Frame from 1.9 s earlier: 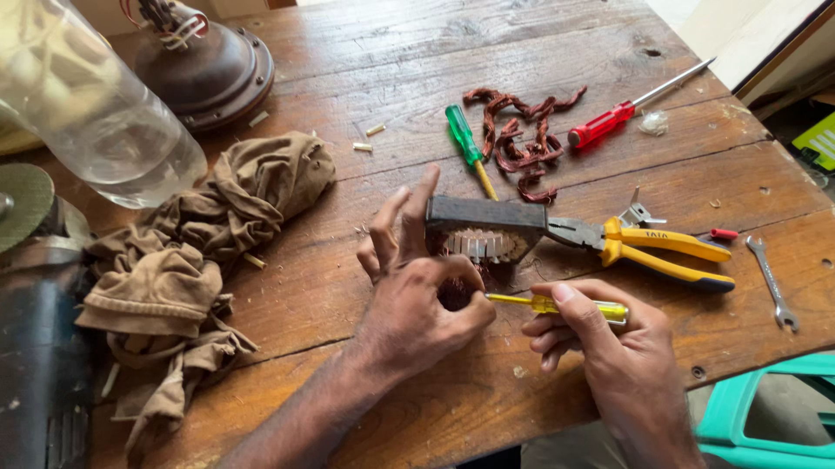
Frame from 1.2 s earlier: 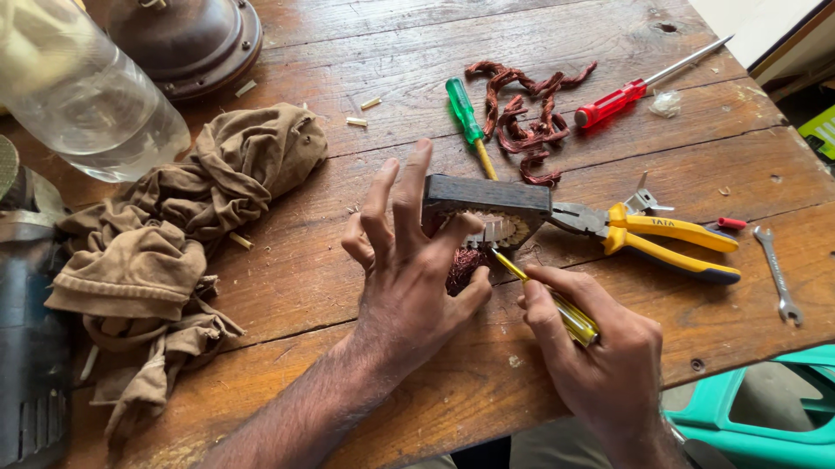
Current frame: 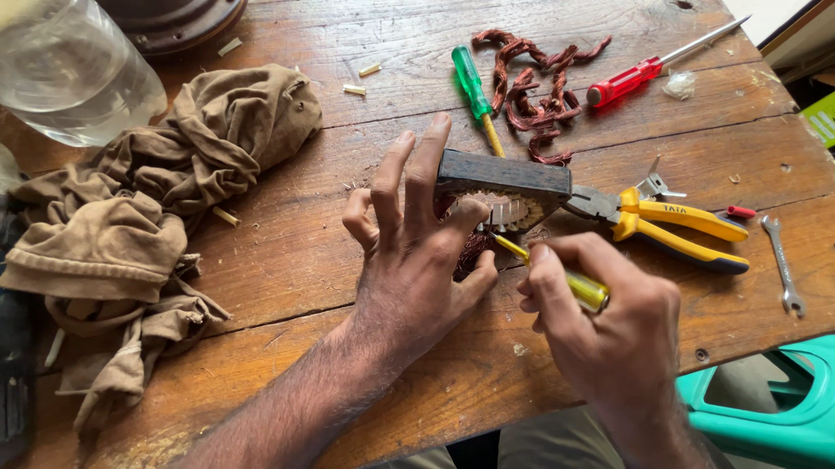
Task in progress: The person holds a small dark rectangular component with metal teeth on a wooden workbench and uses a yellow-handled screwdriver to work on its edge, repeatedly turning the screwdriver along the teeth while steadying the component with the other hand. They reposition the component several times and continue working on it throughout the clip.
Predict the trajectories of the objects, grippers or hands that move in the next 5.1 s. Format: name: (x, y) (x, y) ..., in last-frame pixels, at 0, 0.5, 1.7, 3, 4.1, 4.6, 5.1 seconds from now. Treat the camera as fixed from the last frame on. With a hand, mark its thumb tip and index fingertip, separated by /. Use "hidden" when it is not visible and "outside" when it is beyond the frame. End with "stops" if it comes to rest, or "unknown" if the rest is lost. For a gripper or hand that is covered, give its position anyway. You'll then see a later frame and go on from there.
dark rectangular motor stator with copper windings: (501, 195) (495, 193) (488, 199) (492, 188) (470, 167) (462, 147) (460, 150)
yellow-handled screwdriver: (553, 272) (565, 252) (545, 286) (628, 301) (584, 268) (515, 237) (496, 237)
left hand: (490, 266)/(478, 222) (488, 260)/(480, 217) (483, 228)/(473, 217) (561, 240)/(535, 177) (441, 146)/(509, 133) (426, 172)/(473, 109) (452, 221)/(466, 124)
right hand: (543, 251)/(536, 248) (581, 237)/(548, 225) (540, 280)/(526, 252) (644, 296)/(628, 268) (574, 280)/(588, 248) (500, 245)/(503, 214) (479, 247)/(479, 215)

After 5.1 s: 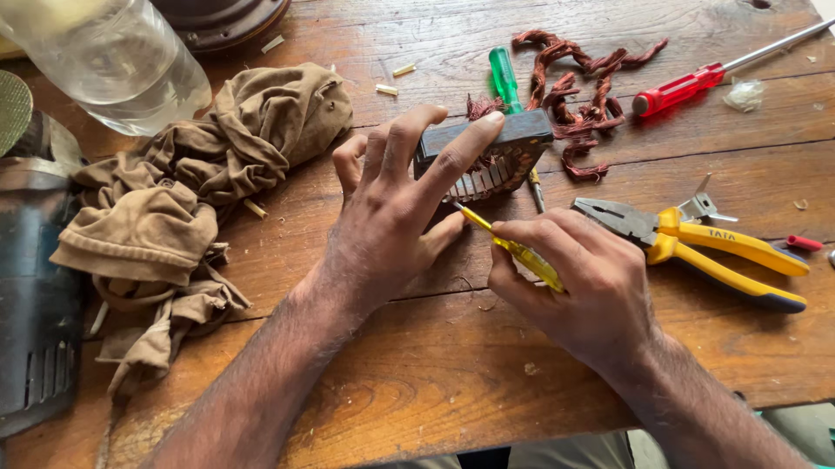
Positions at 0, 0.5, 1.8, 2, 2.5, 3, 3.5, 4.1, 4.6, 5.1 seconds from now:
yellow-handled screwdriver: (517, 250) (511, 245) (498, 255) (485, 239) (501, 241) (514, 243) (528, 235) (531, 235) (533, 230) (522, 200)
left hand: (475, 228)/(492, 132) (479, 225)/(494, 130) (456, 204)/(493, 132) (464, 209)/(489, 133) (430, 198)/(490, 128) (431, 195)/(495, 130) (448, 206)/(491, 130) (460, 191)/(493, 123) (470, 184)/(419, 103) (450, 192)/(439, 110)
right hand: (499, 258)/(500, 226) (495, 242)/(496, 212) (490, 273)/(477, 232) (484, 269)/(466, 229) (489, 247)/(490, 207) (498, 248)/(502, 217) (507, 236)/(515, 206) (509, 235)/(522, 205) (514, 234)/(526, 197) (520, 218)/(524, 175)

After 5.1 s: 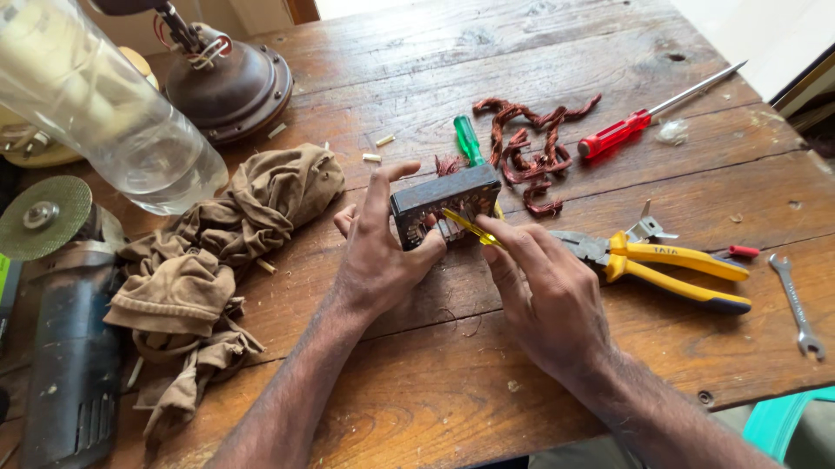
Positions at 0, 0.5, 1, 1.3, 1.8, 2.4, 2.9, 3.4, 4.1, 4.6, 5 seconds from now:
yellow-handled screwdriver: (487, 237) (486, 238) (480, 238) (481, 239) (481, 240) (486, 267) (474, 264) (482, 250) (492, 263) (484, 282) (468, 272)
left hand: (432, 236)/(415, 170) (435, 226)/(413, 168) (434, 229)/(412, 189) (429, 233)/(411, 221) (433, 218)/(412, 225) (437, 224)/(411, 208) (433, 217)/(421, 212) (441, 225)/(429, 215) (431, 239)/(416, 237) (440, 228)/(417, 219) (440, 234)/(416, 223)
right hand: (487, 252)/(485, 216) (487, 254)/(484, 218) (488, 255)/(484, 222) (487, 255)/(482, 219) (483, 256)/(480, 220) (477, 275)/(474, 243) (469, 272)/(459, 242) (472, 258)/(466, 228) (477, 263)/(478, 237) (468, 285)/(467, 257) (465, 289)/(459, 257)

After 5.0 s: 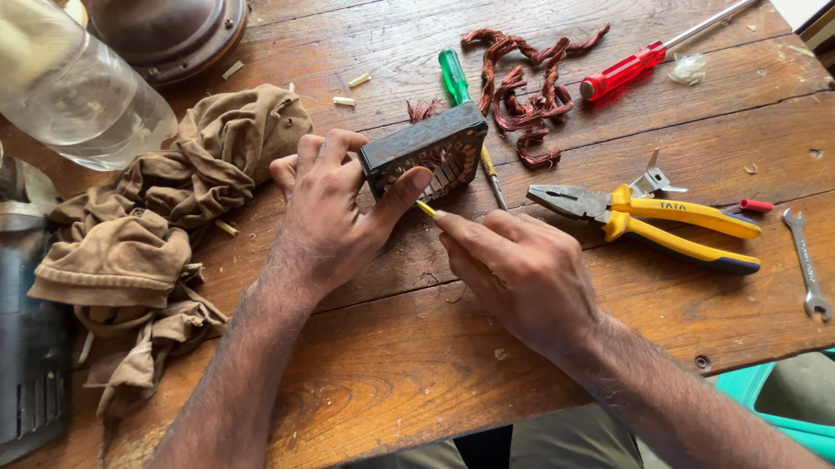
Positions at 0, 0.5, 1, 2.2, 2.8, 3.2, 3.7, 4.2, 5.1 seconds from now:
yellow-handled screwdriver: (453, 232) (449, 227) (486, 228) (465, 241) (479, 237) (473, 233) (481, 234) (479, 241) (495, 236)
left hand: (421, 190)/(396, 177) (428, 188)/(406, 159) (430, 194)/(414, 184) (416, 218)/(406, 172) (419, 220)/(406, 184) (417, 217)/(406, 177) (418, 220)/(410, 195) (420, 215)/(409, 199) (435, 198)/(417, 192)
right hand: (449, 250)/(443, 215) (452, 251)/(443, 217) (462, 224)/(468, 197) (453, 248)/(447, 212) (460, 233)/(463, 206) (458, 234)/(454, 200) (468, 228)/(467, 197) (464, 234)/(462, 210) (479, 225)/(475, 203)

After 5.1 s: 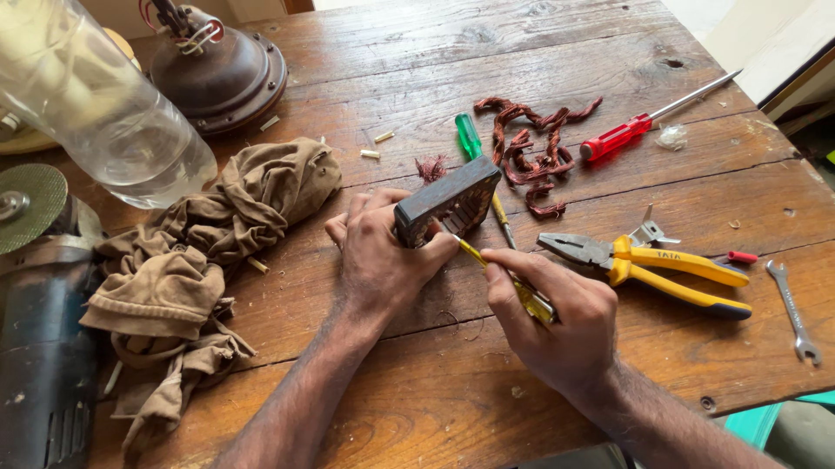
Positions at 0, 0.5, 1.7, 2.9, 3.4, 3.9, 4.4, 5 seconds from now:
yellow-handled screwdriver: (511, 279) (502, 274) (498, 264) (487, 261) (505, 265) (494, 273) (488, 275) (497, 254)
left hand: (452, 242)/(433, 236) (441, 267)/(427, 210) (437, 257)/(409, 202) (437, 262)/(422, 224) (435, 226)/(418, 213) (429, 219)/(409, 219) (443, 215)/(421, 196) (442, 218)/(415, 214)
right hand: (497, 268)/(493, 248) (488, 267)/(486, 239) (489, 259)/(488, 234) (476, 264)/(475, 239) (497, 261)/(496, 243) (482, 270)/(481, 251) (476, 278)/(471, 252) (508, 245)/(485, 234)

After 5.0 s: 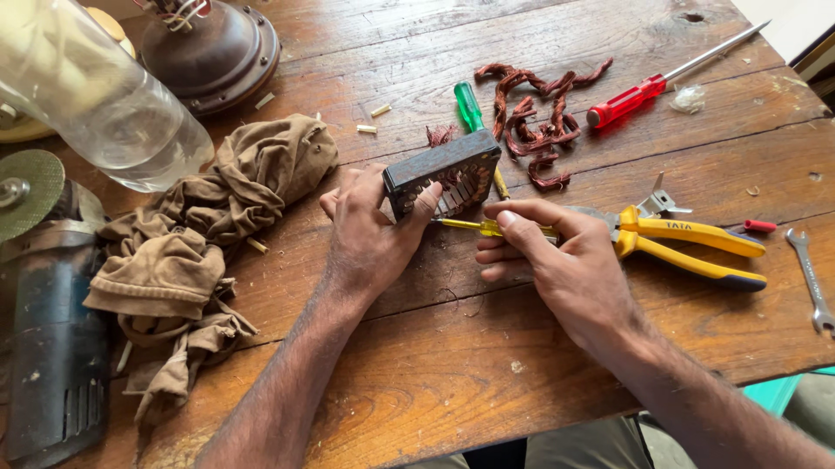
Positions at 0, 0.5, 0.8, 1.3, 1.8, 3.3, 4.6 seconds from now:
yellow-handled screwdriver: (498, 229) (496, 231) (485, 235) (487, 253) (484, 252) stops
left hand: (440, 193)/(415, 190) (444, 195)/(419, 179) (423, 232)/(386, 131) (440, 241)/(411, 137) (441, 240)/(416, 140) (438, 232)/(423, 147) (425, 225)/(418, 145)
right hand: (509, 220)/(486, 209) (498, 237)/(480, 215) (476, 244)/(474, 216) (475, 257)/(466, 232) stops

